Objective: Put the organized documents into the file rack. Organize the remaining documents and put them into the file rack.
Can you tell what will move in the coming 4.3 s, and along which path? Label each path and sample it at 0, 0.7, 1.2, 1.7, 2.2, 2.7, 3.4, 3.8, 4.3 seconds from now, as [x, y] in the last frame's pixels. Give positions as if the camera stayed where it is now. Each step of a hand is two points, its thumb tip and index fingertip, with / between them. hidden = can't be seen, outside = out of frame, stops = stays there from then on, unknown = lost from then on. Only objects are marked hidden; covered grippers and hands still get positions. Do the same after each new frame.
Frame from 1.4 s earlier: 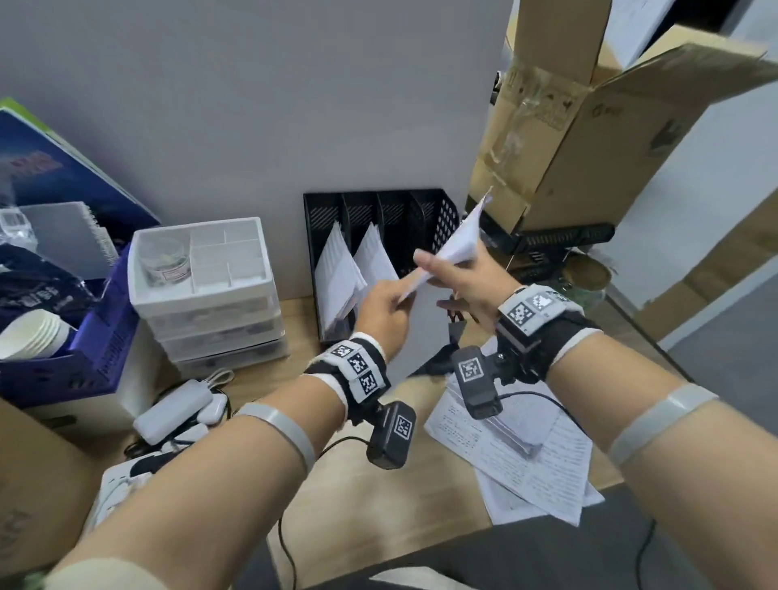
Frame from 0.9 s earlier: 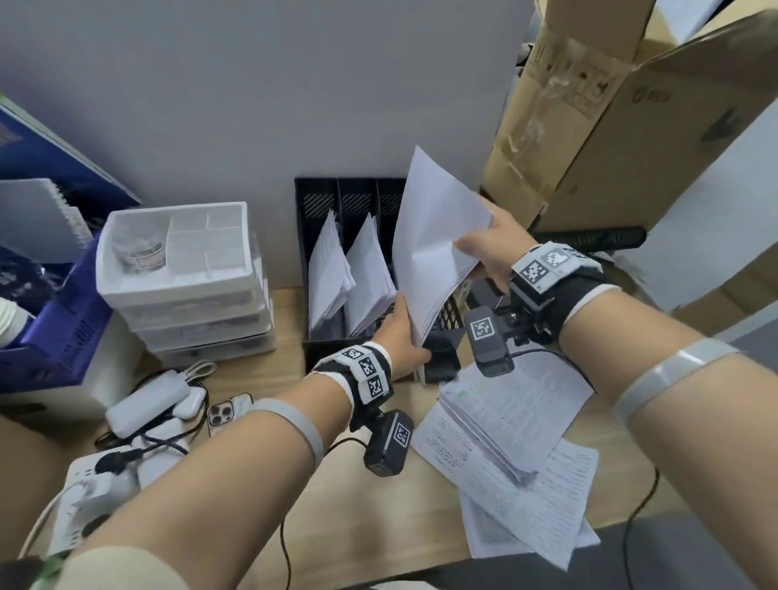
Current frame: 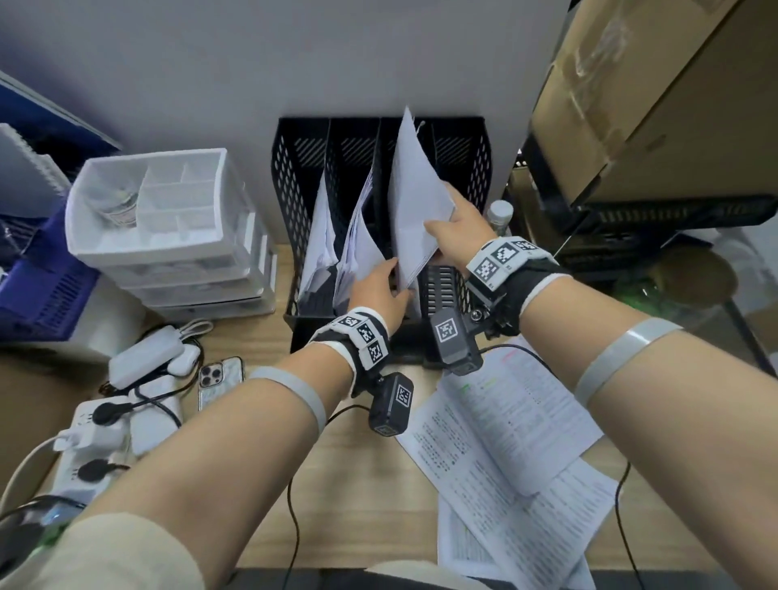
stack of white papers: [416, 204] [414, 237] stops
stack of highlighted printed papers: [511, 453] [511, 453] [500, 456] [471, 461] [442, 460] [460, 464] [476, 494] [489, 490] [503, 496]
left hand: [409, 287]/[400, 260] [418, 438]/[411, 409] [412, 465]/[402, 445] [380, 464]/[377, 459] [340, 449]/[342, 447] [341, 452]/[353, 445] [395, 477]/[384, 459] [392, 486]/[396, 450] [406, 454]/[423, 437]
right hand: [432, 225]/[420, 183] [537, 491]/[576, 475] [537, 576]/[533, 569] [507, 543]/[507, 539] [504, 528]/[496, 523] [547, 536]/[530, 521] outside [546, 544]/[548, 581] [590, 551]/[597, 577]

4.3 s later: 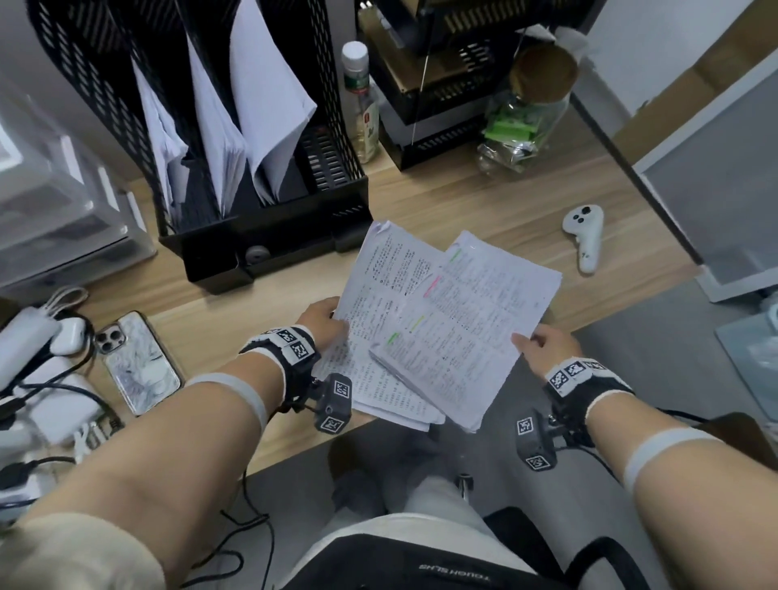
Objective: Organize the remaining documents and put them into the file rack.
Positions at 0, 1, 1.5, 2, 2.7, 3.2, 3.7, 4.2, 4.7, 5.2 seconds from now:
stack of highlighted printed papers: [440, 328] [365, 254] [350, 255] [367, 224] [367, 162] [355, 40] outside outside outside [316, 56]
left hand: [345, 327]/[357, 310] [312, 234]/[311, 234] [285, 271]/[265, 258] [291, 245]/[291, 253] [310, 224]/[318, 235] [339, 235]/[329, 145] [367, 175]/[319, 112] [370, 144]/[311, 65] [325, 152]/[302, 99] [349, 140]/[301, 79]
right hand: [516, 337]/[525, 354] [425, 229]/[437, 241] [419, 248]/[416, 235] [436, 181]/[442, 194] [417, 48]/[451, 7] [367, 30]/[373, 17] outside [341, 13]/[358, 10] outside [329, 65]/[342, 85]

